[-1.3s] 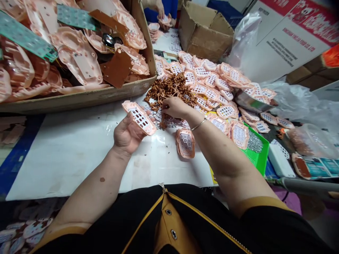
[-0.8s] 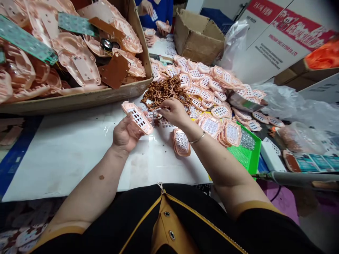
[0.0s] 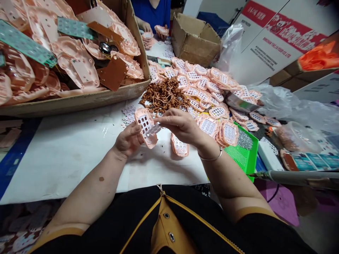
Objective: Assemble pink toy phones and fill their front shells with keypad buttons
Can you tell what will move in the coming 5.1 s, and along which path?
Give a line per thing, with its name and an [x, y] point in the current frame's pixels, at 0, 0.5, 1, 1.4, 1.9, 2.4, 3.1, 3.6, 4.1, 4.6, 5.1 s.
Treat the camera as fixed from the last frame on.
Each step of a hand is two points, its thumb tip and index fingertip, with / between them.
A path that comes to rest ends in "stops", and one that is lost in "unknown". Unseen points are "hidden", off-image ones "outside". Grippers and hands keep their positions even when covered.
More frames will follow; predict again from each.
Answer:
pink toy phone front shell: [146, 127] [148, 134] [174, 132] [184, 142] [179, 143] stops
pink toy phone front shell: hidden hidden hidden hidden hidden hidden [133, 123] [124, 118] [129, 121] [139, 124] [139, 125]
white keypad button sheet: [154, 130] [148, 133] [174, 131] [185, 141] [179, 143] stops
left hand: [142, 125]/[150, 117] [142, 129]/[155, 123] [142, 122]/[159, 121] [141, 117]/[153, 116] [137, 113]/[148, 113] [134, 112]/[144, 112] [123, 109]/[142, 106] [97, 99]/[127, 96] [116, 106]/[136, 105] [130, 113]/[143, 106] [125, 111]/[145, 111]
right hand: [162, 124]/[152, 124] [152, 129]/[148, 127] [175, 152]/[166, 143] [183, 148]/[179, 139] [196, 108]/[197, 106] [197, 107]/[197, 107] [150, 127]/[144, 125] [138, 134]/[140, 137] [154, 124]/[156, 124] [149, 138]/[142, 142] [143, 154]/[136, 138]

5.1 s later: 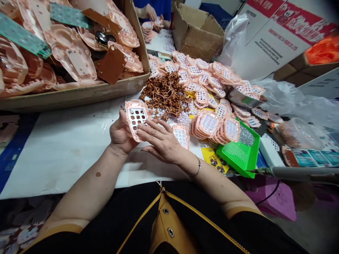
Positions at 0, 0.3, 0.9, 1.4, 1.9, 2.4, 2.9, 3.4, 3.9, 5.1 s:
pink toy phone front shell: [138, 119] [138, 119] [138, 119] [109, 106] [106, 106] [109, 107] [128, 114] [143, 118] [139, 116] [182, 133]
white keypad button sheet: hidden hidden hidden hidden hidden hidden [153, 114] [145, 121] [139, 115] [182, 133]
left hand: [124, 105]/[145, 105] [123, 104]/[142, 101] [129, 109]/[145, 108] [86, 98]/[109, 93] [81, 94]/[109, 93] [87, 97]/[110, 94] [115, 104]/[129, 100] [144, 119]/[147, 108] [136, 115]/[145, 107] [139, 107]/[150, 109]
right hand: [142, 149]/[135, 133] [143, 147]/[138, 132] [142, 151]/[137, 136] [146, 119]/[147, 118] [149, 119]/[148, 121] [138, 115]/[136, 116] [158, 112]/[160, 109] [148, 118]/[146, 118] [140, 139]/[136, 123] [205, 90]/[204, 91]

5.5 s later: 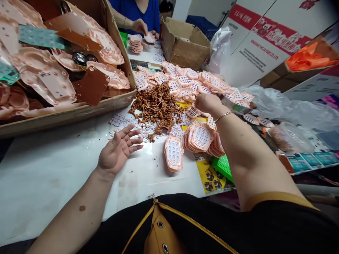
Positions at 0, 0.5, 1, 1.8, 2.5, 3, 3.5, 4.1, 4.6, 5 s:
pink toy phone front shell: hidden [141, 137] [40, 140] [115, 148] [119, 145] [115, 139] [109, 138] [128, 144] [128, 143] [135, 140]
white keypad button sheet: hidden hidden hidden hidden hidden hidden [146, 135] [132, 142] [128, 139] [137, 137]
left hand: [119, 131]/[134, 127] [150, 154]/[125, 122] [78, 148]/[11, 120] [110, 155]/[128, 130] [107, 148]/[126, 124] [103, 141]/[120, 124] [96, 139]/[112, 123] [123, 143]/[133, 132] [123, 146]/[133, 132] [122, 146]/[140, 132]
right hand: [193, 101]/[197, 105] [139, 123]/[152, 132] [116, 161]/[118, 160] [135, 164]/[123, 164] [166, 127]/[165, 124] [161, 123]/[157, 118] [145, 130]/[145, 126] [139, 140]/[139, 139] [137, 154]/[128, 149] [146, 159]/[139, 147]

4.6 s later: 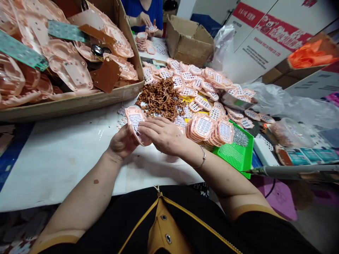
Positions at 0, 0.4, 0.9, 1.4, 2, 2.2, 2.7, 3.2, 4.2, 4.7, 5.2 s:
pink toy phone front shell: [138, 124] [145, 121] [179, 134] stops
pink toy phone front shell: [195, 107] [195, 107] [195, 107] [193, 104] [171, 91] [125, 124] [96, 118] [108, 121] [134, 127] [134, 124] [133, 124]
white keypad button sheet: [137, 123] [145, 121] [178, 134] [178, 137] stops
left hand: [134, 126]/[141, 117] [134, 124]/[148, 117] [136, 119]/[144, 115] [135, 116]/[142, 113] [133, 115]/[143, 114] [108, 108]/[128, 108] [56, 103]/[97, 98] [82, 109]/[107, 103] [120, 120]/[139, 112] [119, 112]/[136, 111] [112, 114]/[134, 111]
right hand: [146, 134]/[137, 131] [153, 139]/[147, 129] [171, 147]/[179, 146] [193, 109]/[196, 109] [175, 97]/[176, 102] [137, 140]/[136, 141] [131, 141]/[132, 145] [147, 128]/[141, 128] [137, 151]/[139, 145] [136, 156]/[137, 142] [138, 156]/[135, 140]

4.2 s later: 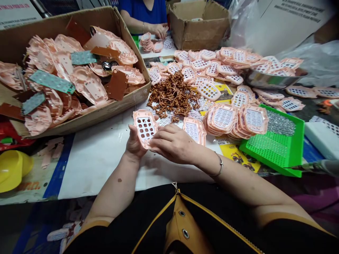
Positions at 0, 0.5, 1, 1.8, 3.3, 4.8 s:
pink toy phone front shell: [145, 128] [145, 125] [144, 125] [104, 121] [112, 122] [142, 128]
white keypad button sheet: hidden hidden hidden hidden [144, 114] [144, 127]
left hand: [130, 124]/[149, 113] [129, 117]/[146, 112] [124, 119]/[144, 113] [72, 122]/[101, 110] [99, 119]/[114, 112] [134, 135]/[150, 116]
right hand: [149, 150]/[151, 145] [149, 154]/[150, 142] [151, 154]/[147, 140] [154, 122]/[152, 120] [144, 129]/[145, 122] [144, 149]/[141, 129]

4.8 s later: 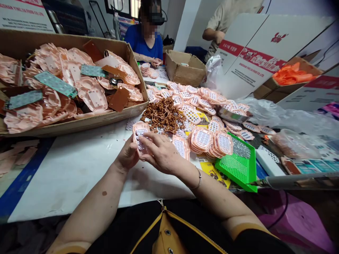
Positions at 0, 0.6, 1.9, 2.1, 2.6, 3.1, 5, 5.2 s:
pink toy phone front shell: [141, 138] [140, 139] [140, 137] [159, 136] [179, 147] [183, 148] [188, 149] [188, 149]
pink toy phone front shell: [191, 115] [191, 115] [191, 115] [191, 115] [191, 115] [191, 115] [152, 137] [149, 131]
white keypad button sheet: [141, 138] [140, 138] [140, 136] [159, 135] [180, 147] [184, 148] [189, 149] [189, 149]
left hand: [134, 143]/[148, 129] [128, 142]/[146, 132] [128, 138]/[150, 128] [133, 133]/[153, 127] [173, 142]/[169, 136] [180, 139]/[173, 132] [143, 132]/[157, 126] [160, 148]/[154, 125]
right hand: [139, 159]/[138, 139] [138, 166]/[137, 141] [147, 158]/[138, 149] [168, 156]/[160, 146] [185, 162]/[184, 150] [204, 165]/[202, 156] [164, 149]/[161, 148] [157, 147]/[157, 148]

